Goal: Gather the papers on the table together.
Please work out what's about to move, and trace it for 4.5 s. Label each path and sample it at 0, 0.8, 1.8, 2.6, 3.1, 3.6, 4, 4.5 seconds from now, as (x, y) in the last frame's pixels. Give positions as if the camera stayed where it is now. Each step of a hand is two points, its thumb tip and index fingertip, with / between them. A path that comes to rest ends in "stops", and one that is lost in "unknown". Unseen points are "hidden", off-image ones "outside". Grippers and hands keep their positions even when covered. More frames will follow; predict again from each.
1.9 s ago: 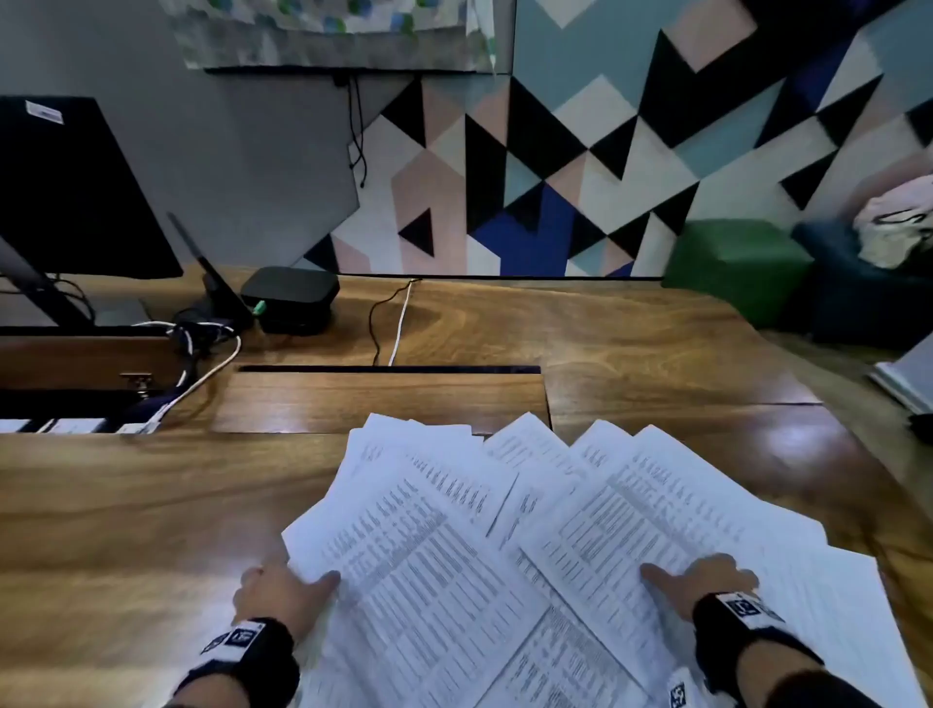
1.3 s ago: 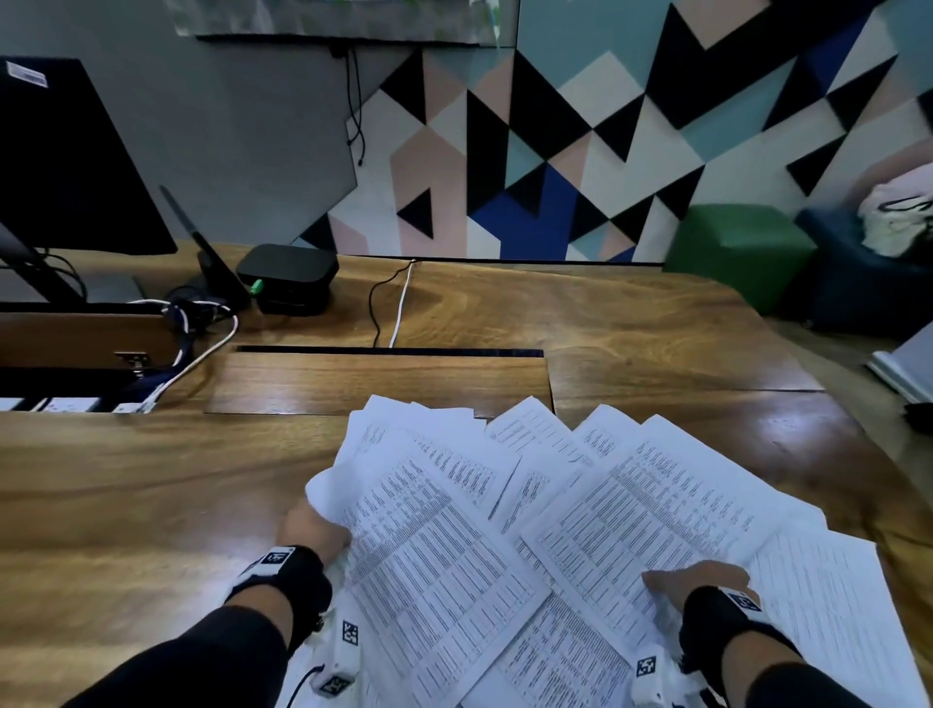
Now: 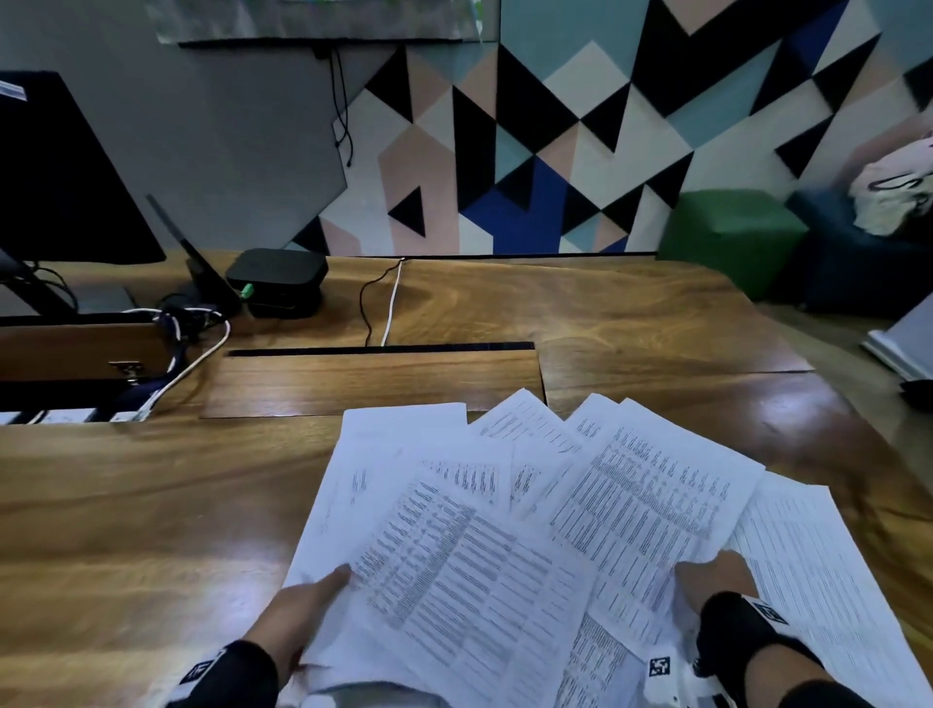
stack of white printed papers: (503, 558) (482, 556) (470, 555) (469, 558) (433, 595) (460, 587) (463, 573) (506, 562)
left hand: (370, 571)/(358, 601) (387, 575)/(388, 570) (356, 576)/(349, 559) (360, 572)/(349, 565) (362, 573)/(357, 569) (379, 545)/(380, 555) (390, 565)/(393, 563) (392, 531)/(359, 532)
right hand: (688, 576)/(692, 578) (676, 424)/(667, 413) (601, 556)/(686, 582) (611, 513)/(610, 507) (613, 379)/(621, 372) (531, 550)/(526, 556) (509, 553)/(541, 522) (555, 553)/(561, 541)

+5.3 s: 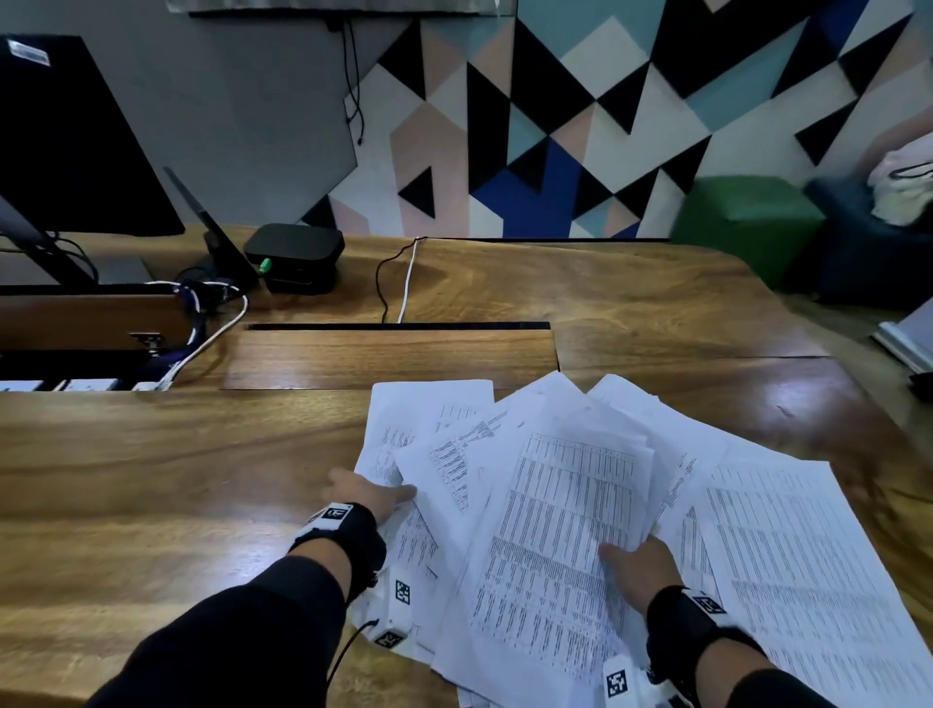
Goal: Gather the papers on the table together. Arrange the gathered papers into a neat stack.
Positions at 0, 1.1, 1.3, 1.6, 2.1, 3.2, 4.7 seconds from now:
stack of white printed papers: (542, 537) (550, 540) (551, 538) (551, 533) (525, 521) (553, 512) (472, 521)
left hand: (422, 490)/(360, 490) (437, 491)/(427, 491) (408, 466)/(405, 464) (314, 403)/(322, 392) (452, 510)/(454, 506) (443, 465)/(446, 479) (368, 519)/(363, 507)
right hand: (606, 548)/(603, 555) (604, 555)/(608, 559) (612, 552)/(621, 559) (612, 554)/(630, 548) (619, 550)/(626, 562) (598, 522)/(599, 511) (591, 558)/(654, 541)

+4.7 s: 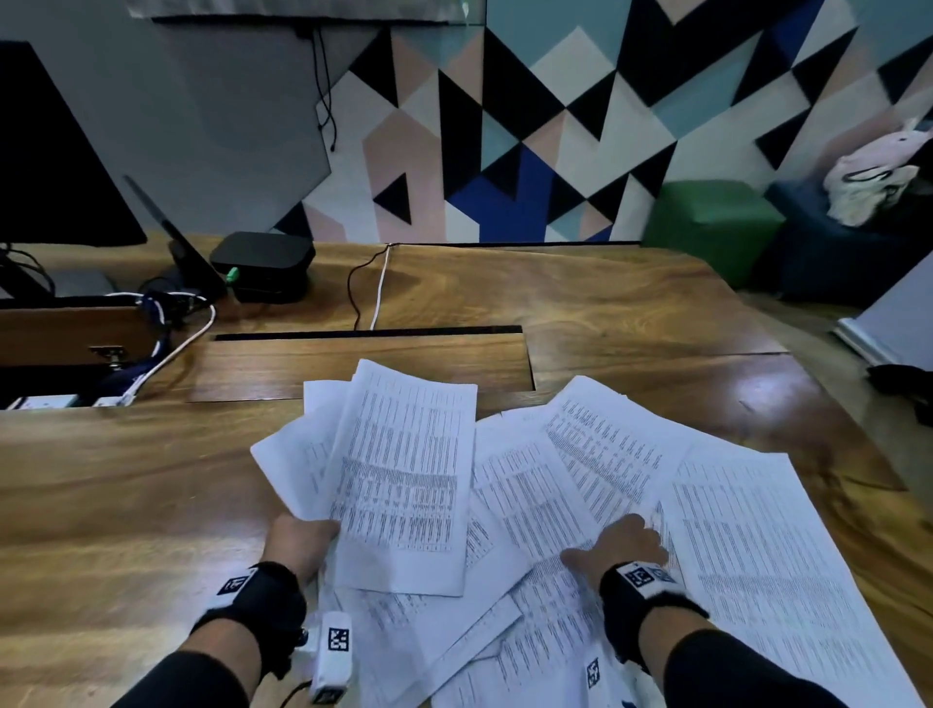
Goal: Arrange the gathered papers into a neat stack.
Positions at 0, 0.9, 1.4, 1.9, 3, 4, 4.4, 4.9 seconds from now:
stack of white printed papers: (445, 526) (446, 538) (448, 537) (454, 541) (504, 541) (436, 552) (440, 553) (457, 559)
left hand: (339, 529)/(335, 517) (323, 558)/(319, 543) (323, 557)/(319, 544) (328, 557)/(326, 542) (381, 533)/(380, 518) (399, 519)/(387, 520) (372, 548)/(371, 529) (369, 548)/(369, 526)
right hand: (563, 558)/(623, 538) (579, 527)/(636, 543) unknown

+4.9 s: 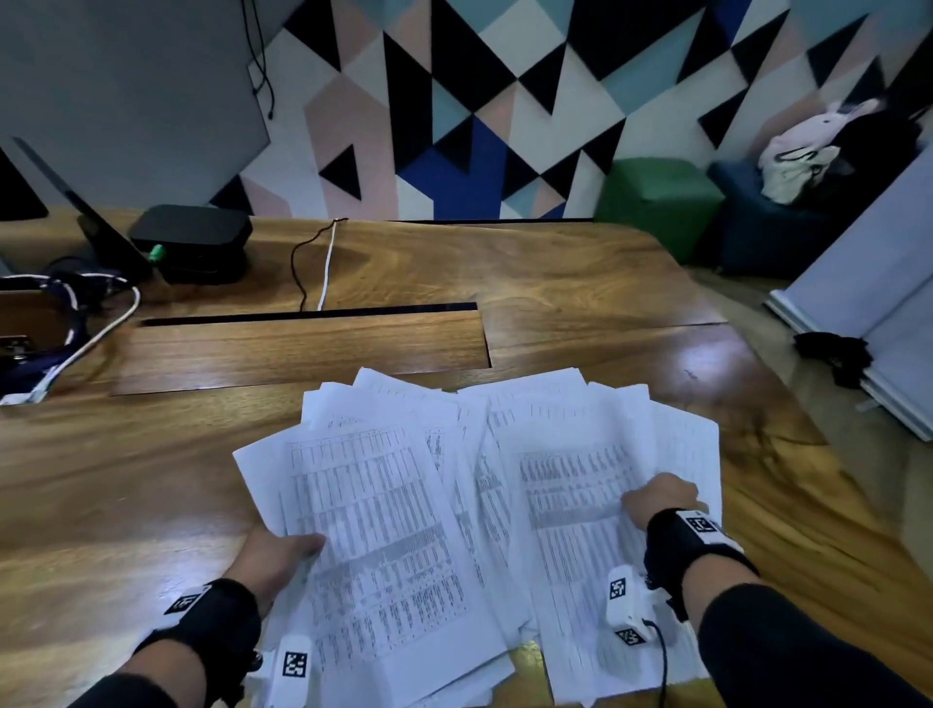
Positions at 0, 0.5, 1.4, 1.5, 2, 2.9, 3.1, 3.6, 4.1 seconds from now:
stack of white printed papers: (415, 540) (419, 539) (413, 534) (414, 534) (424, 509) (370, 542) (370, 542) (383, 545) (401, 543)
left hand: (323, 538)/(322, 515) (322, 543)/(318, 521) (323, 542)/(319, 523) (324, 542)/(320, 525) (319, 547)/(323, 533) (265, 547)/(255, 542) (261, 557)/(252, 549) (287, 557)/(283, 548) (307, 542)/(302, 528)
right hand: (627, 499)/(643, 500) (632, 511)/(652, 513) (681, 458)/(680, 456) (674, 418)/(672, 423) (496, 429)/(490, 423) (477, 531)/(525, 499) (495, 516)/(502, 506) (595, 504)/(627, 492) (601, 510)/(621, 507)

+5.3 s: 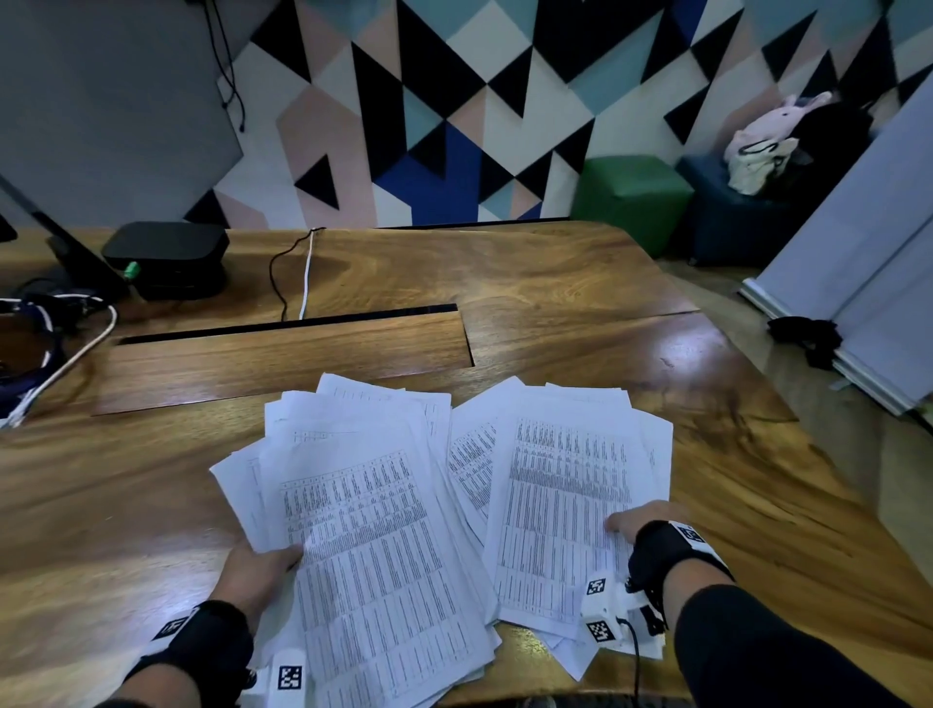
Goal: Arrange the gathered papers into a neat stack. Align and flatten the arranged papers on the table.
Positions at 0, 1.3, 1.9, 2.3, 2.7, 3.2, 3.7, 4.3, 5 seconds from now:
stack of white printed papers: (394, 543) (395, 525) (411, 533) (412, 499) (424, 524) (397, 276) (419, 353) (414, 353) (423, 386)
left hand: (305, 549)/(305, 533) (314, 553)/(316, 539) (345, 516)/(340, 524) (334, 528)/(339, 516) (362, 542)/(359, 530) (333, 375)/(325, 390) (346, 431)/(339, 425) (337, 422)/(331, 416) unknown
right hand: (604, 528)/(646, 531) (577, 394)/(576, 371) (471, 546)/(491, 546) (488, 492)/(494, 477) (479, 521)/(484, 512) (499, 377)/(496, 349) (494, 412)/(502, 406) (498, 396)/(500, 385) unknown

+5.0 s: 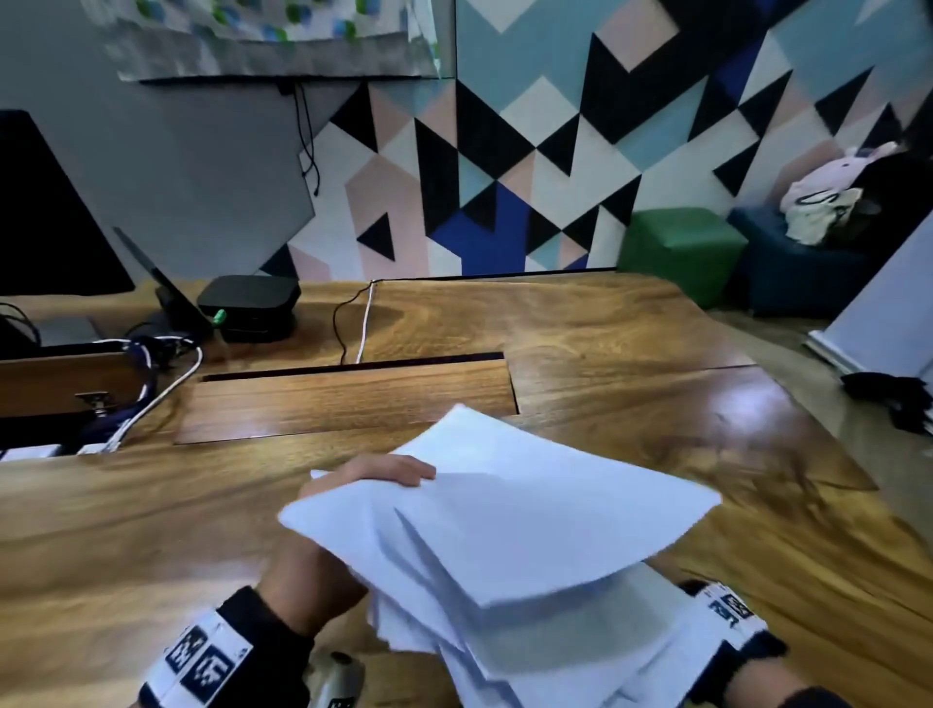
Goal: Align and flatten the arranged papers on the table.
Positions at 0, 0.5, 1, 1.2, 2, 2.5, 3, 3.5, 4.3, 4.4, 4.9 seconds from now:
stack of white printed papers: (471, 431) (478, 459) (496, 393) (504, 392) (460, 426) (479, 381) (487, 441) (483, 447) (475, 474) (472, 470) (466, 473)

